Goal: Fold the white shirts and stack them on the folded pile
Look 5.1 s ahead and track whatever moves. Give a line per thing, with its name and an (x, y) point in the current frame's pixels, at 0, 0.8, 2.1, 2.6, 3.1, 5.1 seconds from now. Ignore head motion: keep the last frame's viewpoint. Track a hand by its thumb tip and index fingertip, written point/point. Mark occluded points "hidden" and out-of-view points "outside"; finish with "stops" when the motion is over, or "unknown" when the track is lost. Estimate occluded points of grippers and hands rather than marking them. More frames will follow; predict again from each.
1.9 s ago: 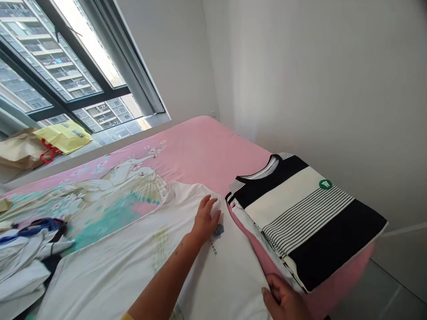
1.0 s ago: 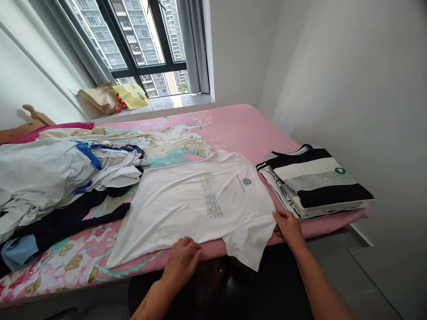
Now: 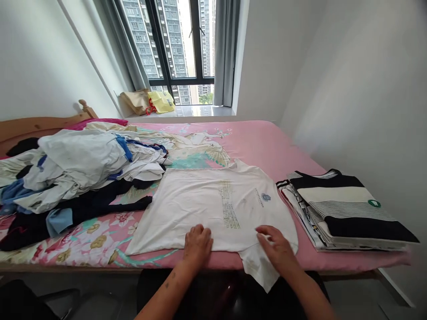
white printed T-shirt: (213, 209) (202, 206) (201, 175) (200, 161) (200, 161) (215, 215)
left hand: (210, 238)/(211, 235) (180, 256)/(181, 259) (200, 207)/(205, 202) (205, 193)/(205, 183) (200, 182)/(199, 175) (151, 225)/(155, 217)
right hand: (260, 233)/(257, 229) (229, 263)/(227, 260) (210, 181)/(207, 180) (210, 178)/(207, 175) (208, 176)/(207, 171) unknown

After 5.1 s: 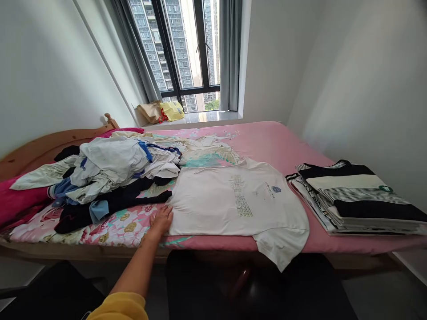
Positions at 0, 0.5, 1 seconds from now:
white printed T-shirt: (230, 200) (226, 199) (240, 188)
left hand: (173, 214)/(176, 208) (169, 201)/(162, 194) unknown

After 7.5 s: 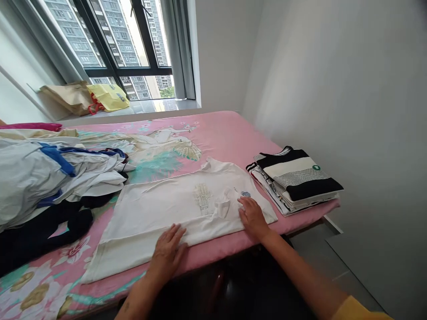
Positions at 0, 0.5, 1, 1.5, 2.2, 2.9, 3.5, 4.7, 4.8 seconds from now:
white printed T-shirt: (185, 213) (183, 211) (182, 212) (184, 211) (181, 209) (185, 209) (179, 212) (179, 225) (180, 224)
left hand: (185, 242)/(186, 229) (215, 207)/(215, 200) (217, 205)/(214, 206) (221, 212)/(224, 203) (211, 214)/(213, 203) (131, 190)/(135, 188) (117, 194)/(122, 194) (119, 221)/(125, 214) (125, 222)/(128, 213)
right hand: (240, 209)/(237, 201) (233, 189)/(233, 190) (233, 187)/(234, 189) (227, 202)/(223, 195) (219, 201)/(220, 191) (209, 168)/(202, 167) (213, 171)/(212, 170) (220, 219)/(222, 215) (221, 218)/(223, 216)

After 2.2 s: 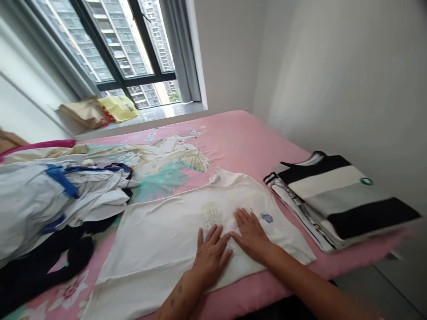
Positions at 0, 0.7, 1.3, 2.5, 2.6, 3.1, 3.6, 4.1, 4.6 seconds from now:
white printed T-shirt: (187, 240) (193, 233) (184, 243) (184, 264) (186, 262) (190, 260) (191, 264) (189, 258) (194, 256)
left hand: (223, 247)/(225, 230) (134, 209)/(139, 206) (117, 218)/(124, 216) (118, 253)/(125, 243) (125, 253)/(129, 240) (104, 274)/(114, 262) (131, 254)/(131, 245) (225, 240)/(233, 226) (227, 234)/(231, 231)
right hand: (233, 228)/(234, 213) (219, 180)/(210, 178) (223, 188)/(222, 186) (236, 258)/(237, 250) (238, 258)/(239, 252) (263, 258)/(266, 256) (272, 252)/(272, 255) (271, 264)/(258, 252) (268, 241)/(266, 241)

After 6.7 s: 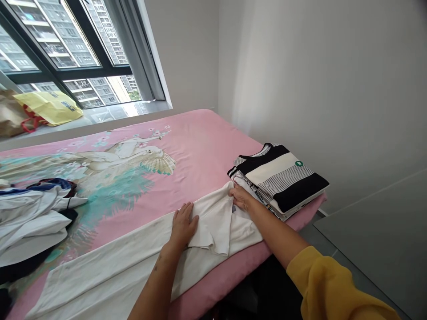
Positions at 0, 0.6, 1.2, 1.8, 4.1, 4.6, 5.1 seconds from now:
white printed T-shirt: (157, 253) (156, 254) (154, 255) (153, 258) (159, 263) stops
left hand: (195, 216)/(193, 204) (198, 213)/(191, 202) (191, 204)/(188, 206) (188, 204)/(187, 205) (218, 232)/(222, 227) (226, 240)/(230, 240) (226, 243)/(231, 243)

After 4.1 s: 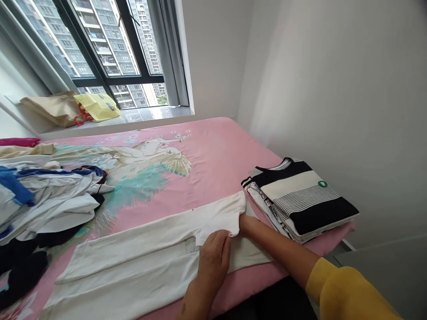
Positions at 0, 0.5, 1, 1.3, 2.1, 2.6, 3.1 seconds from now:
white printed T-shirt: (170, 258) (167, 258) (167, 260) (166, 259) (167, 257) (164, 258) (167, 243)
left hand: (228, 239)/(233, 235) (235, 250)/(239, 251) (234, 253)/(240, 254) (234, 253)/(240, 255) (224, 242)/(227, 237) (220, 221)/(227, 217) (235, 204)/(237, 198)

